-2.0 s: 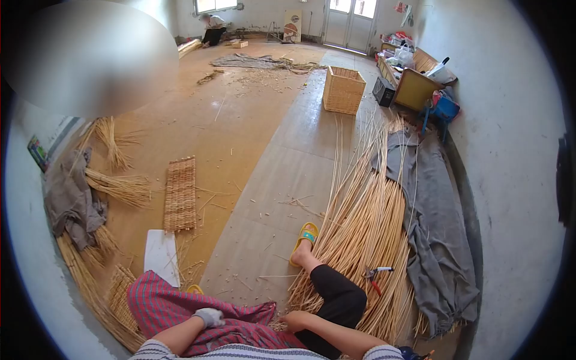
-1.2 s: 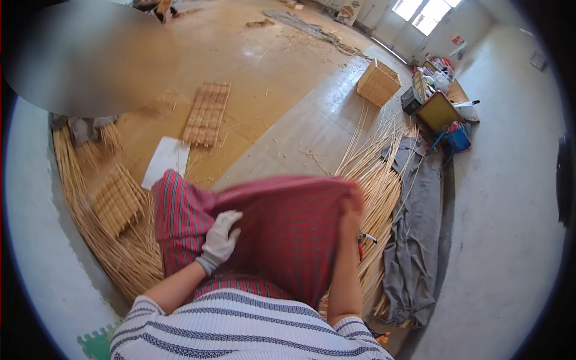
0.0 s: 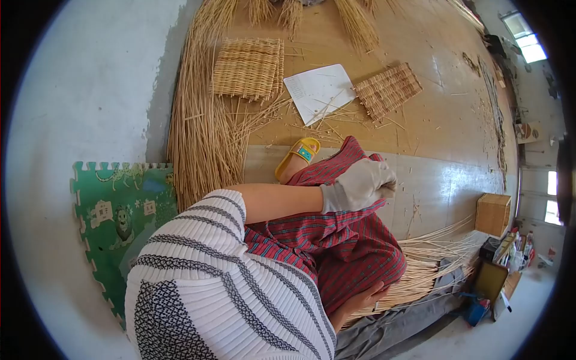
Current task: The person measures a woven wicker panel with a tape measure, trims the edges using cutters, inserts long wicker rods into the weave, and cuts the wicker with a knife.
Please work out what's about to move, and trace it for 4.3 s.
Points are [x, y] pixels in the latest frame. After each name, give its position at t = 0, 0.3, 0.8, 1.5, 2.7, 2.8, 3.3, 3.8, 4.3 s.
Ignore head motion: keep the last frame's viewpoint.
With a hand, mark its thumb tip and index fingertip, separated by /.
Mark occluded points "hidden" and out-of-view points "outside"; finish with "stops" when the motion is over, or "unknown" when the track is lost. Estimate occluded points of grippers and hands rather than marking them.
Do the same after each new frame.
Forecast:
woven wicker panel: [248, 68] [248, 68] [248, 68] [248, 68] [326, 66] [355, 94] [347, 235] stops
left hand: [390, 198]/[389, 190] [352, 198]/[349, 175] [354, 118]/[350, 120] [208, 118]/[204, 117] [281, 89]/[287, 84] [295, 99]/[306, 92] [340, 212]/[348, 200] [311, 202]/[321, 188] [339, 217]/[341, 181]

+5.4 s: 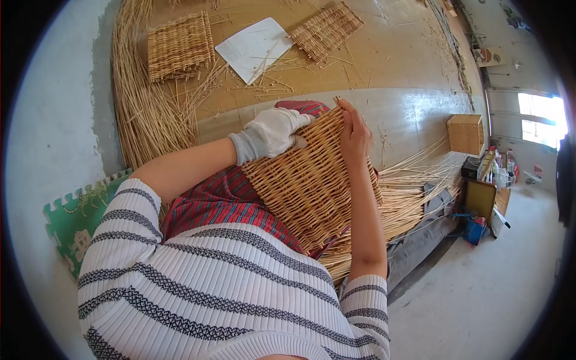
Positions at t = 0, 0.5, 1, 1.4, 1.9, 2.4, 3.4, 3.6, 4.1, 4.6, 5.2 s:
woven wicker panel: [311, 180] [307, 176] [304, 179] [316, 176] [319, 180] [332, 187] [328, 182] stops
left hand: [302, 144]/[310, 118] [303, 143]/[313, 114] [291, 136]/[301, 113] [250, 180]/[254, 162] [285, 173]/[285, 159] [317, 261]/[331, 261] [320, 255]/[338, 249] [319, 256]/[337, 249] [341, 244]/[355, 242] stops
right hand: [347, 111]/[343, 101] [346, 111]/[345, 105] [348, 115]/[352, 105] [294, 158]/[299, 139] [369, 225]/[375, 219] [368, 243]/[363, 239] [373, 233]/[377, 231] [371, 220]/[376, 217] [369, 219]/[373, 207] [357, 218]/[359, 209] [364, 216]/[367, 206]

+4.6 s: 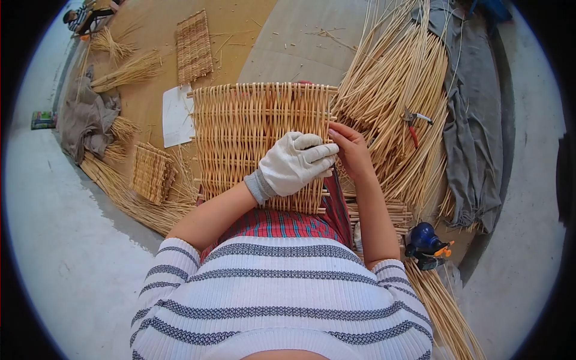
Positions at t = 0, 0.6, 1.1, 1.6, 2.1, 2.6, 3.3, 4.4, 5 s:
woven wicker panel: [261, 144] [260, 144] [260, 145] [255, 146] [252, 139] [258, 139] [251, 162] [212, 170] [219, 175]
blue tape measure: hidden hidden hidden hidden hidden hidden [369, 169] [260, 178] [302, 142]
left hand: [323, 175]/[330, 162] [323, 174]/[329, 161] [319, 158]/[326, 144] [307, 107]/[319, 94] [295, 112]/[304, 93] [305, 151]/[317, 140] [298, 186]/[309, 176] [247, 175]/[252, 162] [171, 158]/[178, 158]
right hand: [330, 131]/[324, 122] [328, 124]/[325, 111] [337, 136]/[347, 111] [287, 147]/[320, 116] [356, 154]/[360, 145] [355, 179]/[355, 176] [365, 175]/[371, 179] [250, 183]/[260, 145] [337, 116]/[350, 117]

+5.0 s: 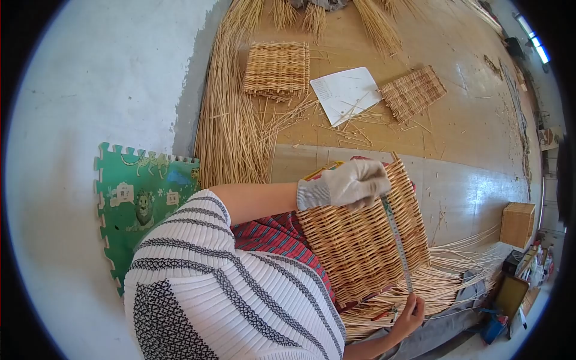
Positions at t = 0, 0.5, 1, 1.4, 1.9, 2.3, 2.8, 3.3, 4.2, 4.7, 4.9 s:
woven wicker panel: [364, 232] [368, 233] [366, 236] [361, 231] [368, 235] [368, 234] [361, 229] [368, 230] [368, 225] [373, 224] [373, 225]
blue tape measure: [413, 304] [429, 289] [427, 289] [423, 286] [418, 299] [398, 307] [393, 300] [378, 310] [358, 299] stops
left hand: [386, 189]/[381, 190] [383, 194]/[384, 156] [385, 192]/[389, 160] [383, 189]/[387, 158] [381, 176]/[385, 160] [348, 206]/[349, 182] [346, 202]/[348, 176] [356, 174]/[358, 176] [356, 183]/[352, 186] [332, 191]/[331, 198] [332, 189]/[331, 200]
right hand: [413, 294]/[411, 299] [426, 276]/[425, 283] [423, 275]/[424, 282] [423, 273]/[423, 280] [413, 283]/[413, 288] [392, 293]/[394, 296] [393, 293]/[400, 287] [385, 298]/[381, 295] [378, 288]/[367, 288] stops

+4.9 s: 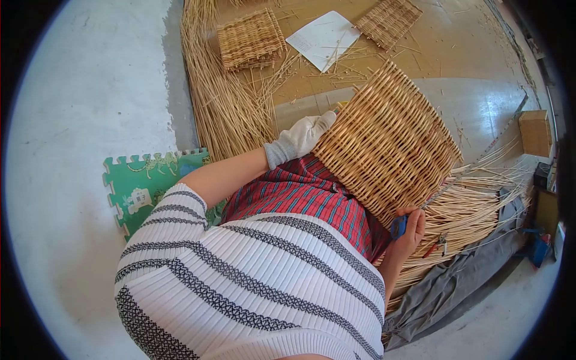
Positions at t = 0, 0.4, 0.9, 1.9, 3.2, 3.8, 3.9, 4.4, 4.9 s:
woven wicker panel: [389, 144] [385, 147] [385, 148] [378, 143] [397, 145] [398, 147] [398, 146] [400, 151] [397, 152]
blue tape measure: [399, 227] [424, 241] [420, 248] [408, 242] [374, 216] [378, 213] stops
left hand: [331, 114]/[338, 130] [314, 104]/[323, 122] [306, 90]/[322, 121] [319, 132]/[321, 123] [402, 184]/[398, 196] [406, 183]/[398, 193] [406, 182]/[398, 193] [404, 175]/[397, 189] [401, 173]/[396, 188]
right hand: [419, 210]/[406, 213] [419, 229]/[416, 230] [413, 237]/[415, 238] [404, 234]/[406, 234] [437, 209]/[420, 201] [431, 208]/[411, 202] [430, 207]/[410, 201] [429, 212]/[417, 199] [430, 215]/[415, 202]

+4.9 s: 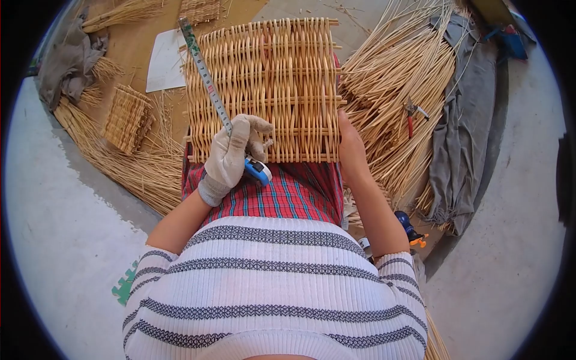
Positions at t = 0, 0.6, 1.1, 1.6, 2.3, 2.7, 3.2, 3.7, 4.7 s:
woven wicker panel: [263, 90] [245, 92] [235, 100] [245, 96] [261, 91] [259, 90] [259, 90] [262, 90] [257, 91]
blue tape measure: [257, 170] [259, 170] [314, 155] [320, 147] [349, 150] [343, 149] [341, 150] [343, 152] [339, 149]
left hand: [240, 121]/[266, 129] [254, 159]/[271, 148] [162, 151]/[179, 150] [196, 149]/[196, 145] [191, 146]/[192, 143] [192, 145]/[193, 142] [192, 144]/[193, 140] [190, 141]/[192, 140] [194, 144]/[194, 142]
right hand: [344, 111]/[323, 112] [269, 176]/[274, 133] [295, 147]/[305, 146] [305, 143]/[316, 141] [337, 152]/[342, 139] [331, 156]/[336, 141] [328, 157]/[333, 142] [330, 158]/[336, 144] [324, 155]/[334, 142]

